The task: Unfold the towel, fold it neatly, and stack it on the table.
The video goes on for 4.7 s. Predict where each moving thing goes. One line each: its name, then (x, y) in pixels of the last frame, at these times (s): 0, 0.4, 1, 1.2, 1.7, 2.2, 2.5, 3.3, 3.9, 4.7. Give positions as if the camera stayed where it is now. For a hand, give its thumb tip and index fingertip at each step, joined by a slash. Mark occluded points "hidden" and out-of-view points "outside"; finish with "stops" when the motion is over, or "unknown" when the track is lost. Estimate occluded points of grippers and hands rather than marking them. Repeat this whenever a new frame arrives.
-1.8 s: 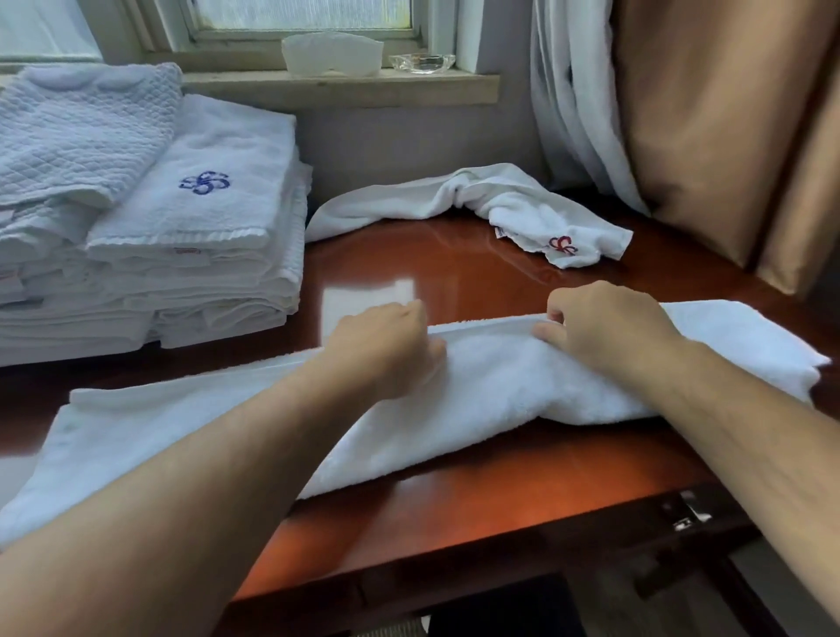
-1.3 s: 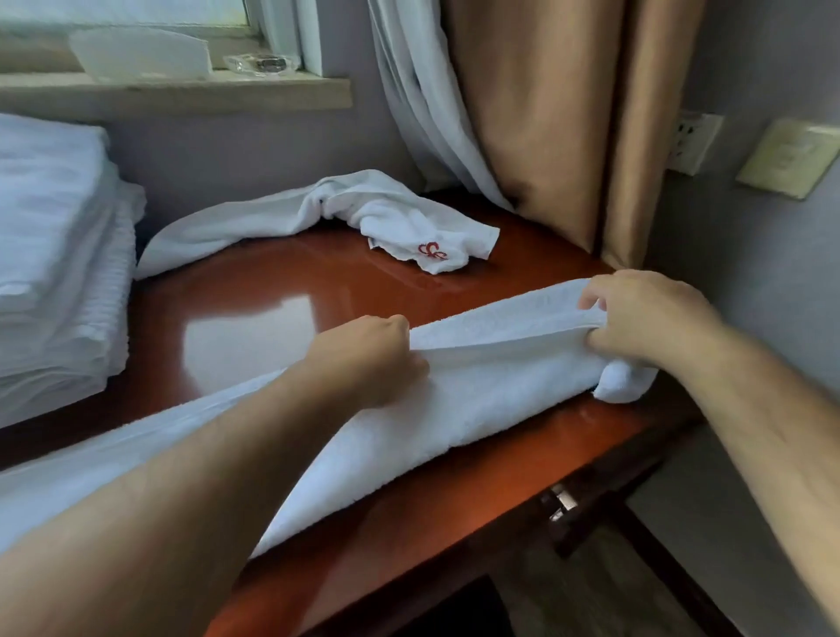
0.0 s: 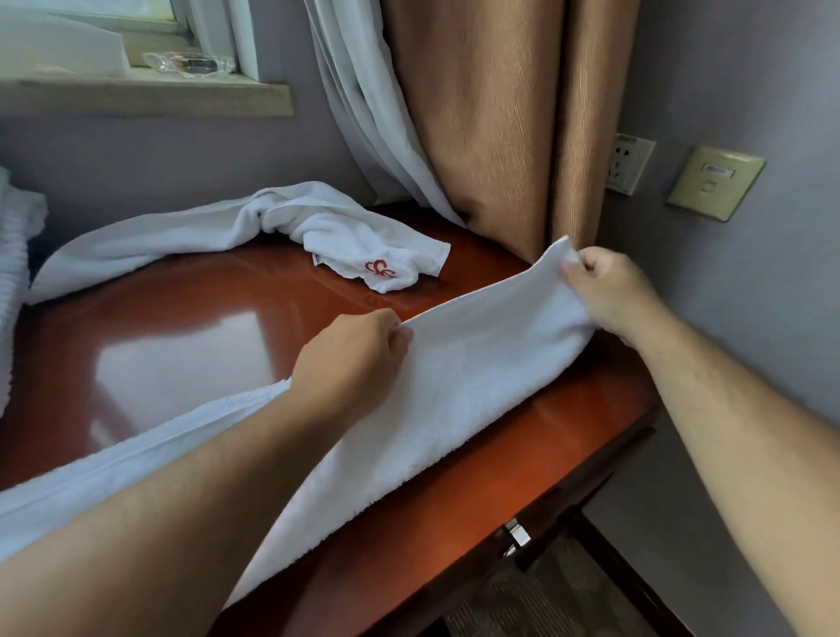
white hand towel with red flower logo: (361, 447) (360, 453) (240, 495) (269, 459) (166, 529) (162, 537) (101, 562) (258, 455) (449, 363) (456, 386)
left hand: (401, 320)/(386, 348) (390, 328)/(380, 335) (49, 526)/(41, 488) outside outside outside outside (44, 463)/(81, 375) (437, 367)/(417, 298) (422, 402)/(410, 342)
right hand: (561, 261)/(560, 282) (537, 289)/(551, 301) (236, 416)/(284, 365) (77, 515)/(150, 426) outside outside outside (271, 344)/(250, 356) (554, 283)/(549, 294) (453, 319)/(454, 306)

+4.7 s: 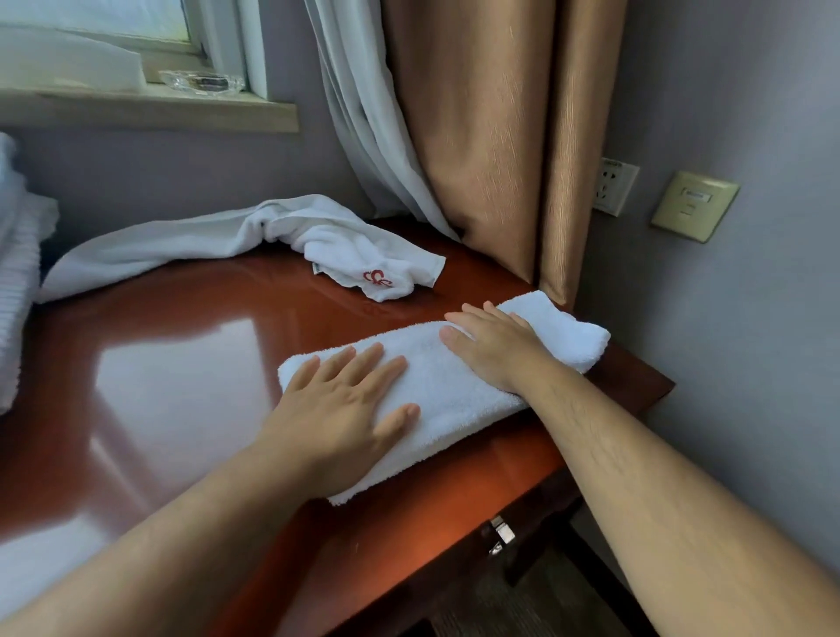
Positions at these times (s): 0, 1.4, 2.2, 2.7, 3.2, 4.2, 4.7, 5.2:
white hand towel with red flower logo: (446, 391) (245, 454) (217, 464) outside outside outside outside outside
left hand: (413, 403)/(403, 348) outside outside unknown
right hand: (445, 328)/(446, 316) (55, 399)/(119, 397) (21, 425)/(96, 418) unknown

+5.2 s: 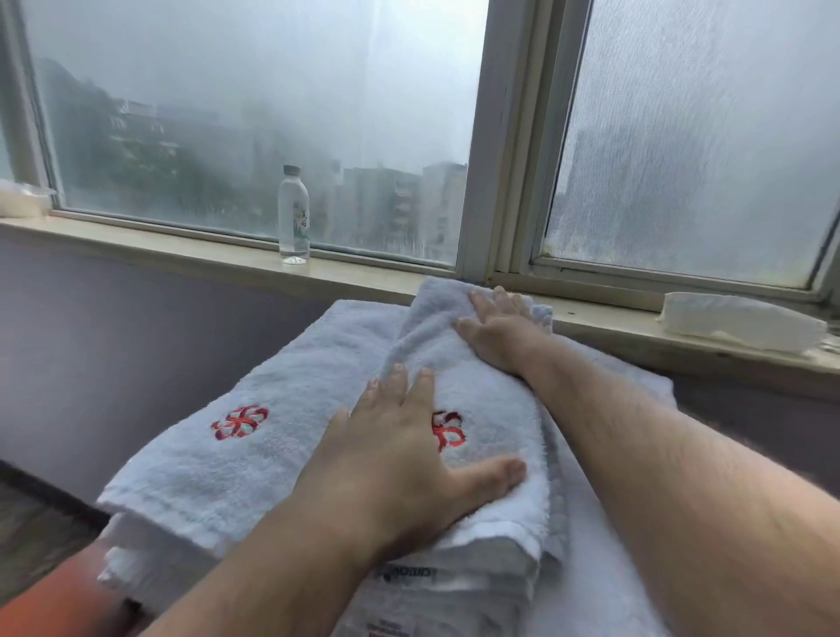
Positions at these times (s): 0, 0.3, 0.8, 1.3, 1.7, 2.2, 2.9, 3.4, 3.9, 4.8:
white hand towel with red flower logo: (472, 407) (464, 390) (563, 380) stops
left hand: (520, 467)/(430, 356) (517, 462)/(424, 362) outside outside outside outside outside outside unknown
right hand: (455, 317)/(473, 290) (479, 336)/(492, 315) (833, 554)/(814, 537) outside outside outside outside unknown

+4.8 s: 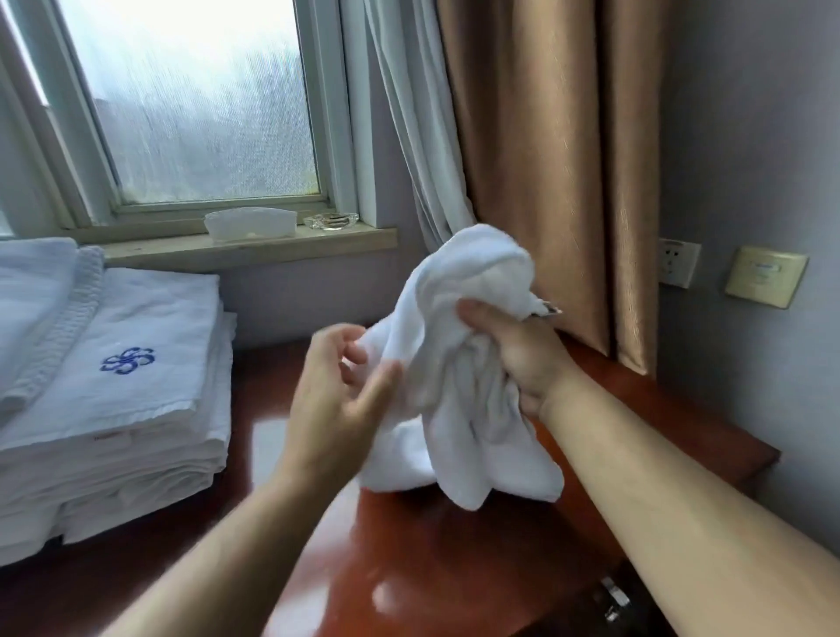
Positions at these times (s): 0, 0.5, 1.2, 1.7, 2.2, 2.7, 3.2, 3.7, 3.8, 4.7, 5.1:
white hand towel with red flower logo: (446, 368) (427, 365) (455, 452) (416, 427) (435, 419) (428, 432) (424, 446) (418, 487) (420, 490) (456, 466) (437, 436)
left hand: (402, 368)/(366, 334) (344, 355)/(357, 368) (376, 456)/(367, 478) (342, 407)/(365, 396) (417, 456)/(415, 418) (410, 492)/(398, 474) (378, 479)/(389, 436) (384, 465)/(395, 465) (384, 475)/(388, 451) (440, 416)/(433, 385) (408, 400)/(408, 376)
right hand: (456, 302)/(449, 309) (510, 256)/(489, 264) (497, 373)/(515, 386) (505, 375)/(489, 384) (525, 369)/(518, 367) (497, 393)/(493, 416) (506, 404)/(526, 378) (499, 394)/(516, 390) (474, 402)/(489, 399) (502, 383)/(518, 372) (496, 346)/(506, 364)

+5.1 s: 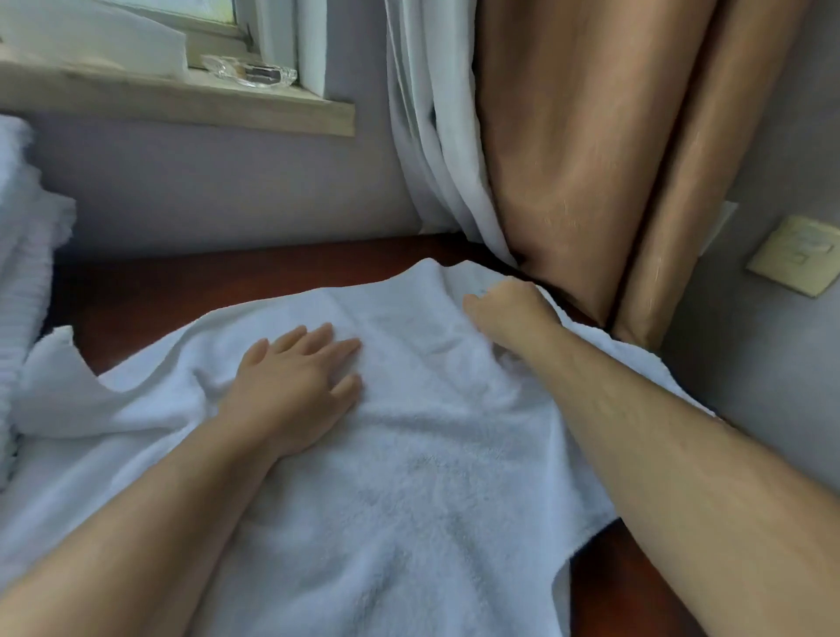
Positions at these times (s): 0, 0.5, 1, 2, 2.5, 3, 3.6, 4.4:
white hand towel with red flower logo: (400, 447) (388, 435) (388, 428) (389, 431) (404, 462) (401, 501) (408, 529) (433, 535)
left hand: (354, 369)/(355, 330) (348, 365)/(349, 323) (351, 366)/(352, 325) (322, 352)/(313, 280) (392, 366)/(381, 374) (309, 483)/(328, 426) (147, 472)/(144, 416) outside
right hand: (478, 300)/(488, 326) (511, 278)/(512, 270) (495, 284)/(501, 274) (614, 261)/(603, 257) (646, 320)/(635, 309) (548, 339)/(546, 320) (324, 474)/(322, 395) (278, 541)/(219, 524)

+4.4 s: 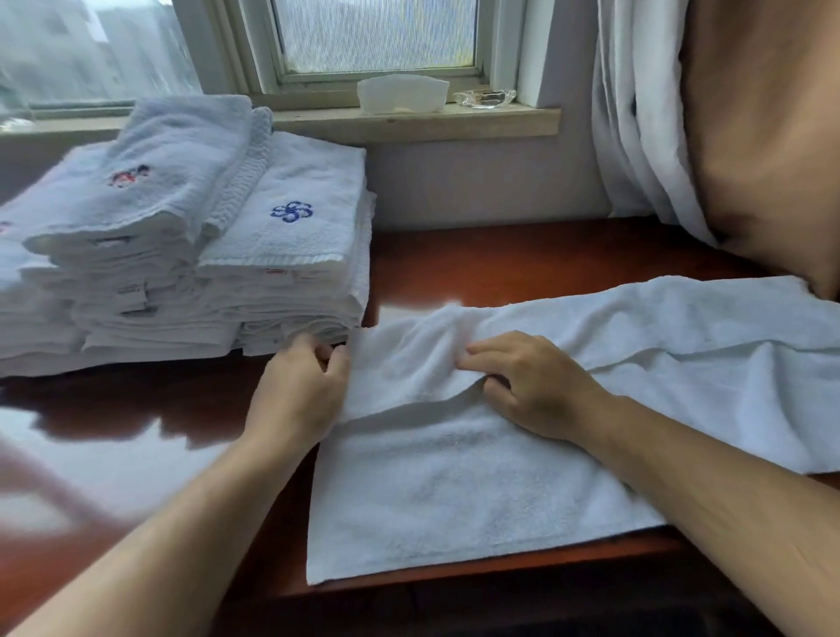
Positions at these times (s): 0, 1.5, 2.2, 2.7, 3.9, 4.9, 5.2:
white hand towel with red flower logo: (597, 401) (577, 424) (574, 431) (596, 430) (592, 423) (578, 423) (574, 425)
left hand: (342, 337)/(334, 363) (453, 353)/(437, 313) (665, 376)/(646, 350) (651, 351)/(653, 362) (657, 374)/(682, 368) (623, 381)/(634, 388) (677, 392)/(652, 386)
right hand: (492, 378)/(457, 368) (564, 337)/(557, 337) outside outside outside (815, 312)/outside (770, 345)/(806, 333)

